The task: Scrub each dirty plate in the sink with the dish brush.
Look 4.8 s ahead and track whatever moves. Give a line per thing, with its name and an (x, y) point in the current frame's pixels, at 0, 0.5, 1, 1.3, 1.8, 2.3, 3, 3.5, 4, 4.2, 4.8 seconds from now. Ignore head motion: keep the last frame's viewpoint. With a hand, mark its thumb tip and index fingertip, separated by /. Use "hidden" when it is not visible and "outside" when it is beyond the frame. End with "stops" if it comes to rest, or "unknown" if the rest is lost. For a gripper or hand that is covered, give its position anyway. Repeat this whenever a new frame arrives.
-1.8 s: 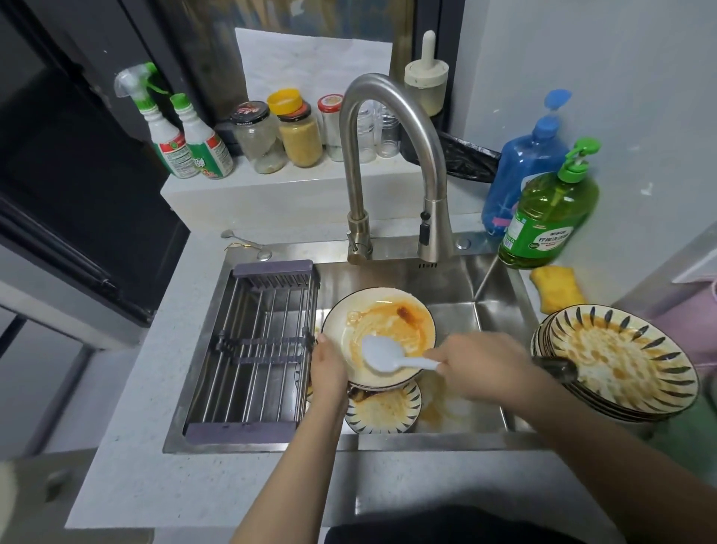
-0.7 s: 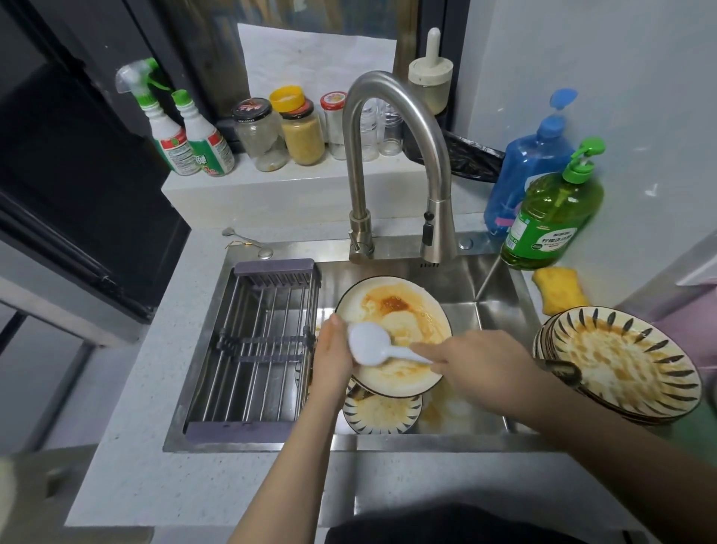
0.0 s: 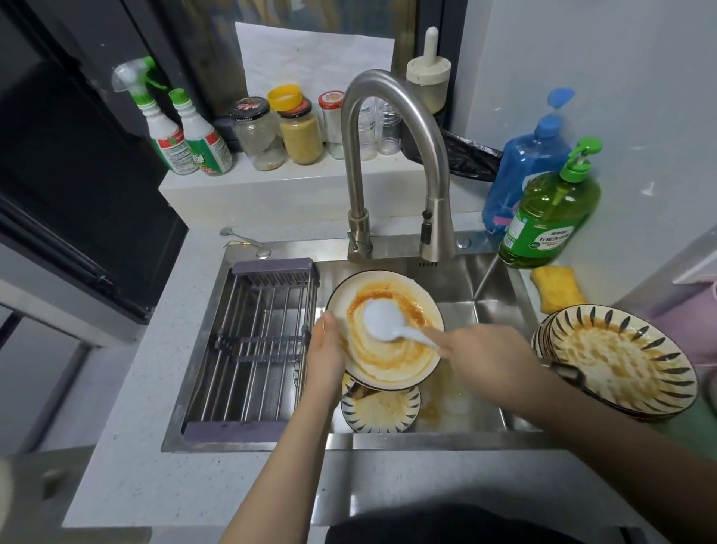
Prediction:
white dish brush: (423, 338) (430, 347) (452, 352) (410, 362) (407, 323) (442, 310) (443, 313) (427, 365) (414, 320) (404, 356) (418, 343)
cream dish with dark rim: (384, 331) (389, 334) (388, 341) (395, 345) (399, 344) (385, 335) (387, 337) (389, 337) (398, 338) (397, 329) (398, 340)
left hand: (327, 309)/(327, 307) (336, 309)/(334, 306) (342, 312)/(340, 308) (337, 308)/(354, 322) (347, 314)/(366, 321) (331, 308)/(341, 310) (337, 303)/(339, 302) (337, 305)/(342, 309) (343, 313)/(370, 324) (342, 312)/(362, 319) (347, 304)/(363, 314)
right hand: (446, 336)/(418, 322) (444, 344)/(419, 330) (477, 345)/(462, 349) (432, 352)/(404, 342) (442, 332)/(402, 302) (467, 315)/(434, 293) (470, 316)/(445, 306) (434, 352)/(410, 352) (438, 327)/(408, 304) (415, 351)/(391, 339) (439, 333)/(413, 328)

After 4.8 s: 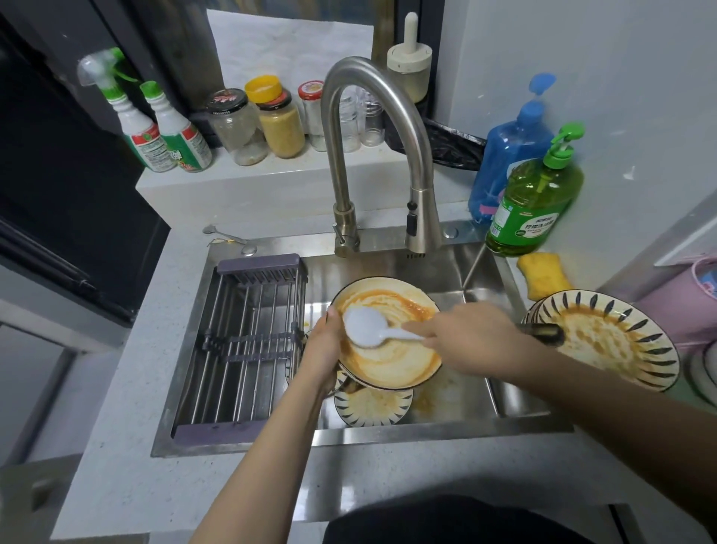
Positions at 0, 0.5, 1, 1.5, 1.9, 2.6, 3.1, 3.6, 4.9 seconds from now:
white dish brush: (408, 335) (436, 329) (444, 328) (454, 315) (441, 316) (432, 308) (426, 317) (438, 312) (437, 312)
cream dish with dark rim: (388, 333) (374, 325) (382, 356) (396, 340) (382, 343) (379, 339) (376, 337) (374, 335) (368, 338)
left hand: (335, 300)/(351, 309) (320, 300)/(342, 311) (328, 333)/(356, 344) (409, 388)/(413, 341) (394, 366)/(381, 347) (381, 356)/(378, 337) (378, 353)/(374, 330) (373, 356)/(371, 332) (363, 354)/(360, 328)
right hand: (428, 325)/(402, 321) (454, 322)/(430, 317) (429, 332)/(426, 341) (431, 323)/(433, 326) (453, 319)/(443, 311) (444, 303)/(429, 285) (441, 316)/(426, 300) (452, 310)/(436, 304) (439, 320)/(432, 304)

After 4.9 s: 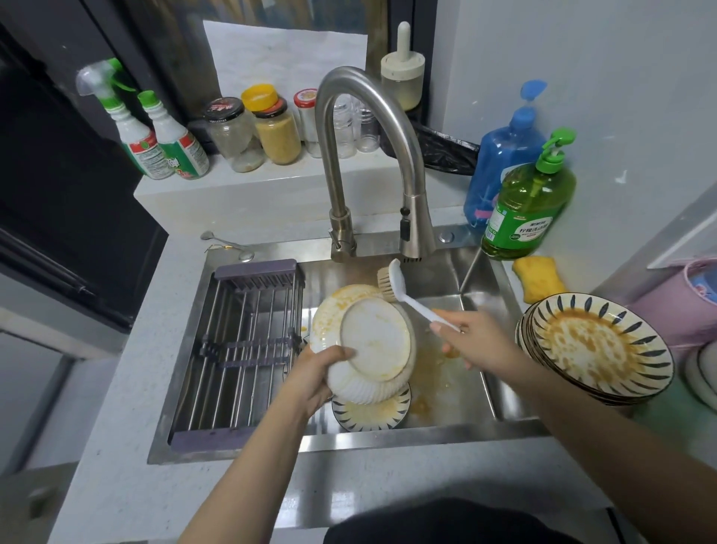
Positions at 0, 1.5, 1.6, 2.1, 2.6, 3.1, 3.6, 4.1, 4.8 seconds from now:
white dish brush: (431, 316) (397, 311) (415, 297) (403, 303) (432, 306) (430, 300) (437, 313) (442, 314) (421, 338)
cream dish with dark rim: (363, 343) (359, 344) (357, 343) (350, 352) (344, 335) (342, 332) (332, 321) (334, 308) (322, 312)
left hand: (358, 359)/(356, 333) (358, 354)/(351, 340) (358, 356)/(348, 343) (345, 364)/(341, 359) (335, 347)/(333, 329) (326, 335)/(331, 318) (309, 318)/(320, 306) (313, 309)/(318, 298) (316, 310)/(320, 301)
right hand: (434, 325)/(427, 308) (406, 306)/(394, 307) (419, 290)/(416, 299) (412, 297)/(404, 305) (441, 301)/(435, 308) (433, 298)/(417, 290) (449, 315)/(433, 305) (449, 319)/(435, 301) (429, 338)/(412, 315)

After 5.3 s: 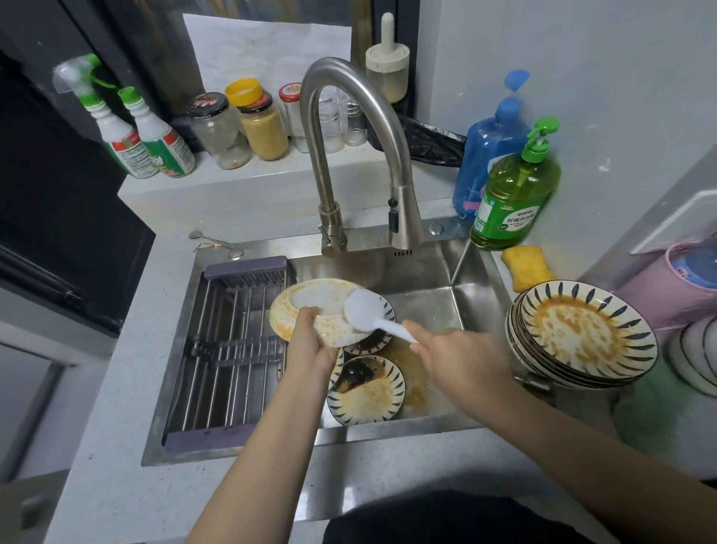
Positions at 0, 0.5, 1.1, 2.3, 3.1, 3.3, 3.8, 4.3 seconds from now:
white dish brush: (400, 331) (406, 328) (422, 334) (403, 313) (497, 335) (564, 331) (663, 327) (670, 341)
cream dish with dark rim: (322, 312) (328, 313) (328, 309) (360, 321) (406, 317) (452, 304) (560, 317) (572, 323)
left hand: (328, 307)/(328, 303) (330, 306)/(330, 302) (330, 305)/(332, 299) (346, 319)/(352, 308) (415, 327)/(406, 322) (450, 337)/(444, 334) (550, 348)/(594, 333) (583, 366)/(609, 342)
right hand: (412, 332)/(400, 306) (421, 341)/(407, 311) (430, 336)/(423, 306) (416, 314)/(397, 300) (506, 338)/(493, 320) (577, 342)/(561, 324) (671, 340)/(662, 321) (680, 351)/(670, 332)

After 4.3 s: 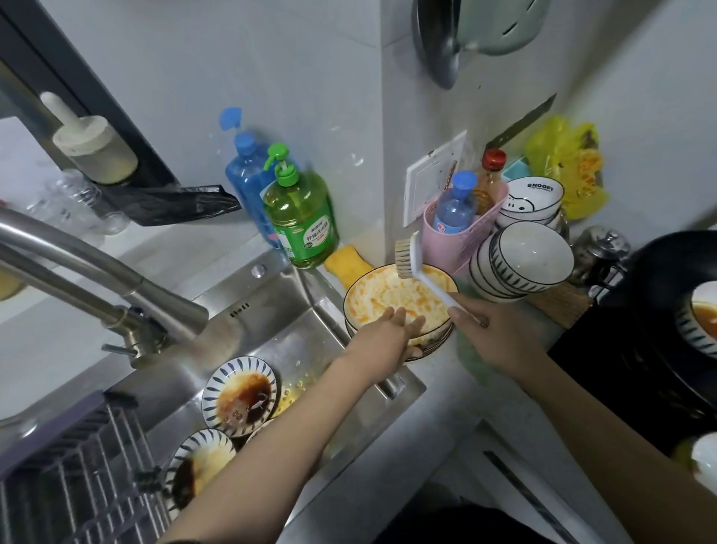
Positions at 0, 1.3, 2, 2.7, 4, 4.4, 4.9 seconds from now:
white dish brush: (445, 297) (293, 386) (283, 390) (318, 388) (299, 378) (246, 403) (235, 390)
small plate with blue petal stripes: (280, 468) (280, 468) (280, 468) (281, 468) (261, 413) (170, 431) (207, 429)
left hand: (411, 344)/(421, 310) (252, 412)/(257, 400) (277, 422)/(287, 412) (302, 428)/(306, 422) (221, 406)/(234, 413) (127, 422)/(131, 426) (134, 456)/(178, 437)
right hand: (452, 304)/(444, 288) (297, 389)/(294, 380) (283, 390)/(286, 381) (320, 389)/(320, 381) (303, 380)/(301, 372) (254, 405)/(245, 395) (255, 380)/(238, 384)

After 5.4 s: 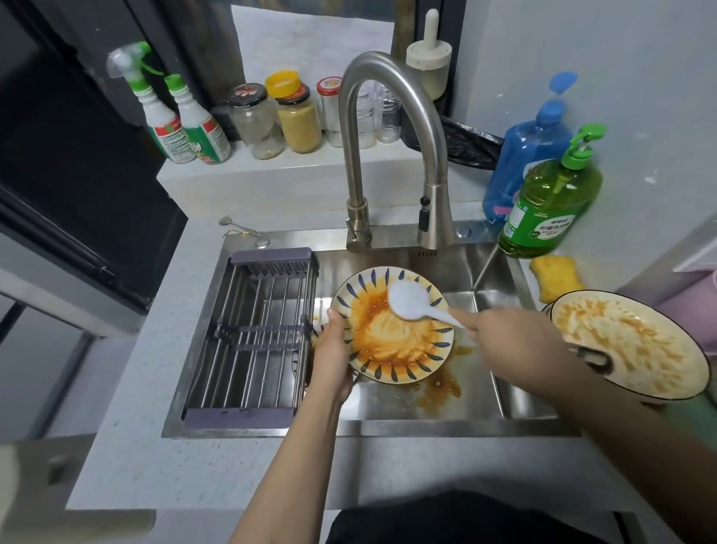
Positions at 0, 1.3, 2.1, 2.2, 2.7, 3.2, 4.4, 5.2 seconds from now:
white dish brush: (447, 319) (407, 326) (418, 320) (427, 336) (446, 327) (449, 308) (448, 317) (441, 304)
small plate with blue petal stripes: (392, 325) (414, 318) (401, 327) (390, 322) (390, 326) (382, 331) (404, 341) (389, 339)
left hand: (328, 305)/(356, 309) (348, 301)/(376, 313) (343, 299)/(361, 306) (336, 299)/(356, 306) (333, 298)/(356, 302) (323, 302)/(348, 310) (390, 370)/(394, 366) (394, 353)/(387, 335)
right hand: (486, 322)/(453, 313) (424, 326)/(400, 306) (439, 316)/(413, 304) (441, 326)/(414, 316) (457, 320)/(429, 315) (462, 312)/(436, 293) (434, 311)/(433, 325) (465, 311)/(437, 287)

